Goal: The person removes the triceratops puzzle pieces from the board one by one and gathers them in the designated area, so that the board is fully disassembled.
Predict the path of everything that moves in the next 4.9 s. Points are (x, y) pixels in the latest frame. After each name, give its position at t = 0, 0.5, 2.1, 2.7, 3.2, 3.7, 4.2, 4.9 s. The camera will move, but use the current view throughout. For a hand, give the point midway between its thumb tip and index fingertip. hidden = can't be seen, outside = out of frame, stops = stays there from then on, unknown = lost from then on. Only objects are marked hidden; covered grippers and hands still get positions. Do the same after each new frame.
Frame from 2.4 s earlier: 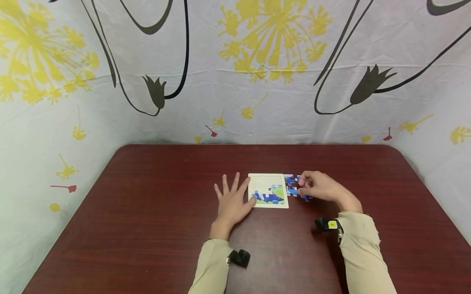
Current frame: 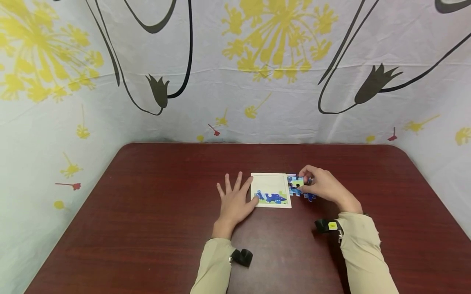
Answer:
light blue and green puzzle piece: (297, 183) (308, 184) (326, 190) stops
right hand: (305, 184) (316, 185) (333, 192) (333, 194) (333, 193) (312, 187) (271, 197) (267, 200)

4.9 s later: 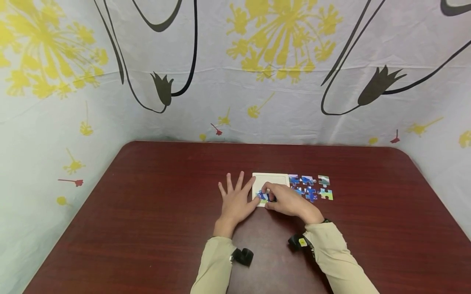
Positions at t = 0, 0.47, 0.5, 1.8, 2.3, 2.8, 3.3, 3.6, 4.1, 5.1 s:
blue and green corner puzzle piece: (262, 197) (262, 197) (262, 197) (262, 196) (261, 196) (261, 196) (270, 188) (282, 182) (300, 193) (298, 204)
right hand: (268, 200) (268, 200) (268, 200) (268, 199) (268, 200) (268, 199) (276, 190) (290, 185) (308, 196) (306, 205)

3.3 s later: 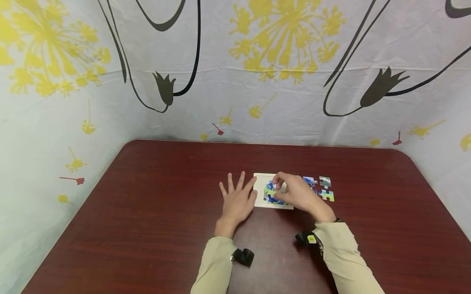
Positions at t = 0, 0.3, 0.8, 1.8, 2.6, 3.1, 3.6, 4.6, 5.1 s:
blue and green corner puzzle piece: (271, 189) (283, 183) (301, 194) (299, 205) stops
right hand: (278, 191) (291, 186) (310, 197) (307, 206) (306, 207) (302, 206) (281, 201) stops

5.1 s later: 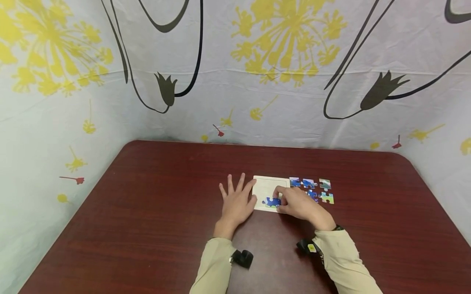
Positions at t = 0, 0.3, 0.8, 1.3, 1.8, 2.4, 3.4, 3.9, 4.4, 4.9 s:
dark blue edge puzzle piece: (272, 203) (272, 202) (272, 201) (271, 201) (295, 193) (318, 209) (315, 211) stops
right hand: (280, 205) (280, 204) (280, 204) (281, 201) (305, 196) (327, 209) (325, 212) (325, 211) (319, 211) (288, 205)

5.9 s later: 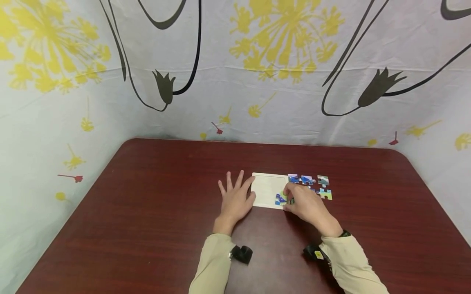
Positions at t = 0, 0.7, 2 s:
green corner puzzle piece with blue patches: (281, 199) (310, 195) (331, 209)
right hand: (288, 202) (318, 198) (338, 212)

